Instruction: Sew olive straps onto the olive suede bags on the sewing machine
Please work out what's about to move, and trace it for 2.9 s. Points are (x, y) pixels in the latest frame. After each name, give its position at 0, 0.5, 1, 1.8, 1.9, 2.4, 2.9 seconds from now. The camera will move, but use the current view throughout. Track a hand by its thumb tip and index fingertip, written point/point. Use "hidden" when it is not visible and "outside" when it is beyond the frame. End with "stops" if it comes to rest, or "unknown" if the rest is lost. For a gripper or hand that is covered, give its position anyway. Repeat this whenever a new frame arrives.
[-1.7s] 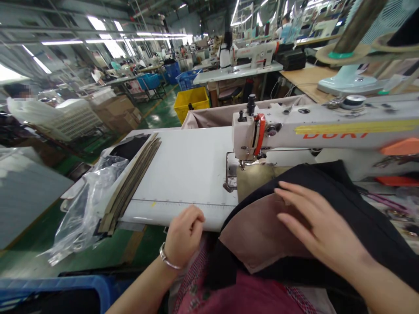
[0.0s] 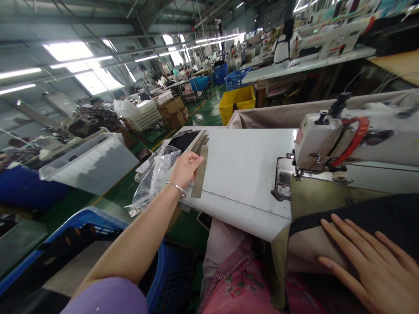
olive suede bag with black lining: (354, 222) outside outside (404, 234) (404, 235) (405, 231) (406, 231)
olive strap: (200, 172) (307, 263) (285, 243) (323, 241) stops
left hand: (204, 157)/(200, 163) (287, 230)/(286, 218) (288, 195)/(302, 186) (290, 203)/(303, 196) (289, 203)/(303, 196) (292, 199)/(306, 193) (293, 197)/(306, 191)
right hand: (330, 263)/(327, 228) (306, 234)/(286, 215) (307, 204)/(301, 185) (312, 211)/(305, 189) (311, 211)/(305, 189) (311, 208)/(308, 186) (311, 205)/(307, 183)

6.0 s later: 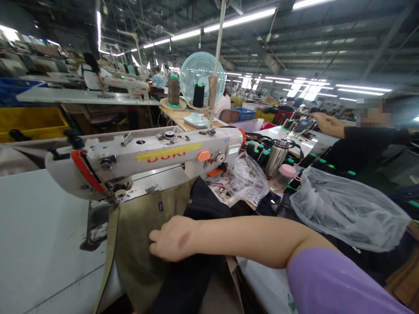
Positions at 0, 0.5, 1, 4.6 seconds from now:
olive suede bag with black lining: (167, 244) (186, 250) (181, 259) (186, 248)
right hand: (158, 255)/(158, 254) (190, 275)/(173, 245) (189, 233)/(164, 235) (163, 305)/(156, 311)

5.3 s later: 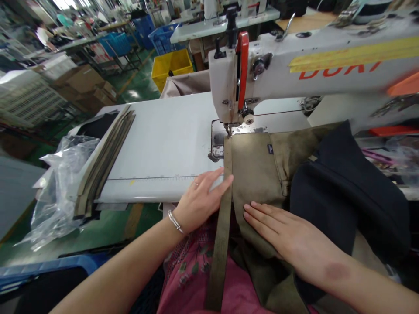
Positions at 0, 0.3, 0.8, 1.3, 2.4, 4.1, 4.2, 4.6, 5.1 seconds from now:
olive suede bag with black lining: (298, 205) (298, 199) (297, 196) (297, 187) (293, 167) (262, 179) (265, 180) (261, 180) (262, 184)
olive strap: (223, 222) (219, 161) (221, 150) (236, 203) (234, 179) hidden hidden (226, 148) (226, 163)
left hand: (222, 198)/(229, 181) (230, 178)/(231, 184) (232, 169)/(225, 183) (232, 200)/(241, 189) (230, 159)/(237, 153) (204, 141)/(206, 140) (204, 146)/(206, 138) (182, 152)/(188, 155) (226, 159)/(229, 161)
right hand: (271, 234)/(246, 218) (271, 234)/(246, 218) (272, 235)/(246, 218) (271, 232)/(246, 219) (263, 185)/(241, 176) unknown

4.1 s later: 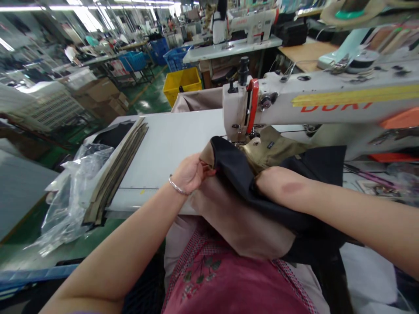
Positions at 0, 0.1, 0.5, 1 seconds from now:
olive strap: hidden hidden (233, 163) (233, 178)
left hand: (214, 157)/(215, 156) (214, 162)/(216, 154) (192, 165)/(198, 168) (233, 175)/(236, 176)

